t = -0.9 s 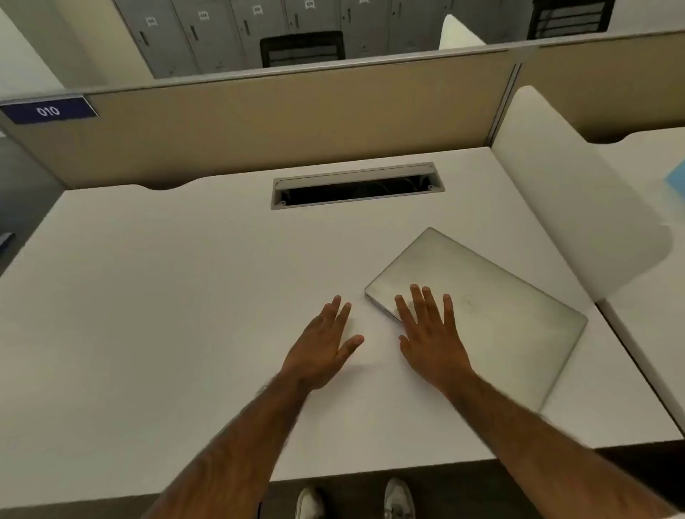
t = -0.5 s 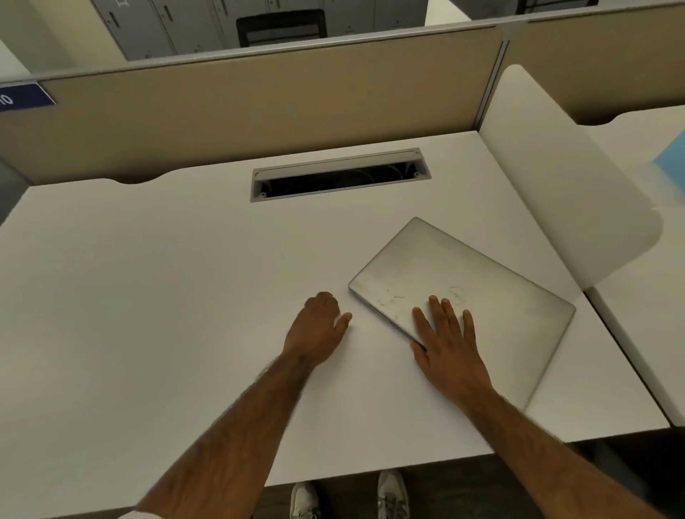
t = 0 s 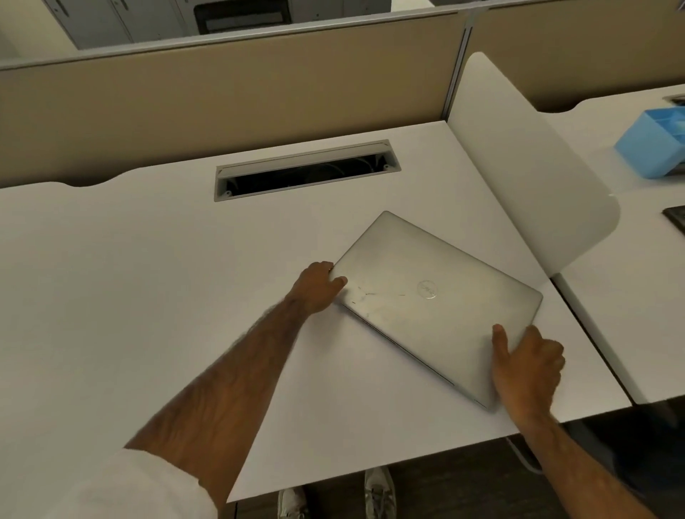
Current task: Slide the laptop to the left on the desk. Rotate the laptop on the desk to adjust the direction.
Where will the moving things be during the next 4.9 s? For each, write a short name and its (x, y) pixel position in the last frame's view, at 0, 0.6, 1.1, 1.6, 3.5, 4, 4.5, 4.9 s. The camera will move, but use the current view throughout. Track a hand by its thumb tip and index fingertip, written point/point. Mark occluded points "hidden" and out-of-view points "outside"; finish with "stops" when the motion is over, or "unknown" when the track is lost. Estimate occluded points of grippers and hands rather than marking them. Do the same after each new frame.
silver Dell laptop: (428, 290) (428, 290) (393, 280) (327, 263) (272, 255) (272, 257) (266, 273) (253, 281)
left hand: (343, 278)/(334, 285) (351, 271)/(343, 270) (307, 276)/(313, 265) (246, 278)/(250, 271) (259, 302)/(262, 298) (269, 297)/(262, 306) (241, 314)/(229, 324) (203, 301)/(192, 300)
right hand: (496, 329)/(525, 338) (482, 318)/(514, 339) (446, 308)/(482, 319) (381, 277)/(412, 281) (308, 232)/(330, 214) (310, 240)/(329, 219) (322, 271)/(342, 247) (307, 314)/(338, 294)

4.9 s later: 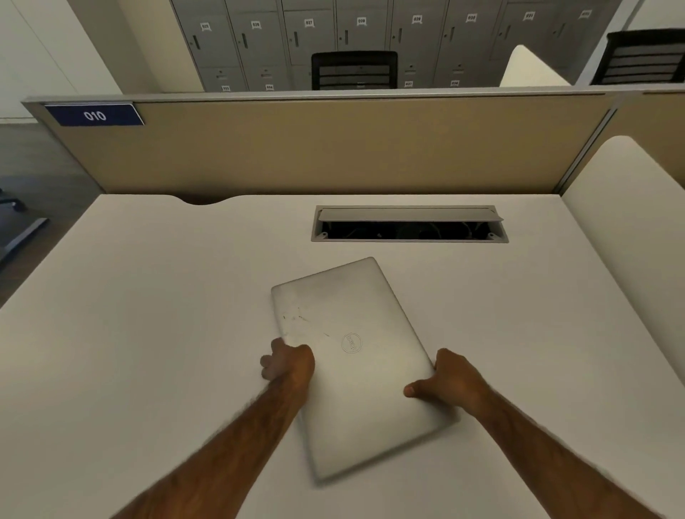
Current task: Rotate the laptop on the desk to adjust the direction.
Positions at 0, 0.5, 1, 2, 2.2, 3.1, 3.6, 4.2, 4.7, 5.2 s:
silver Dell laptop: (352, 342) (346, 343) (347, 342) (361, 333) (348, 327) (357, 334) (371, 333) (381, 331) stops
left hand: (298, 353)/(283, 345) (330, 407)/(305, 380) (373, 457)/(389, 464) (302, 413)/(312, 425) (271, 390)/(277, 398) (265, 363)/(270, 347) (278, 351)/(288, 333) (288, 343)/(294, 328) (303, 320)/(288, 304) (320, 331)/(295, 307)
right hand: (401, 392)/(434, 373) (377, 307)/(407, 309) (336, 288)/(344, 267) (387, 290)/(407, 277) (396, 298)/(418, 289) (421, 338)/(453, 335) (438, 347)/(474, 346) (446, 349)/(477, 346) (453, 331)/(465, 319) (444, 324)/(456, 327)

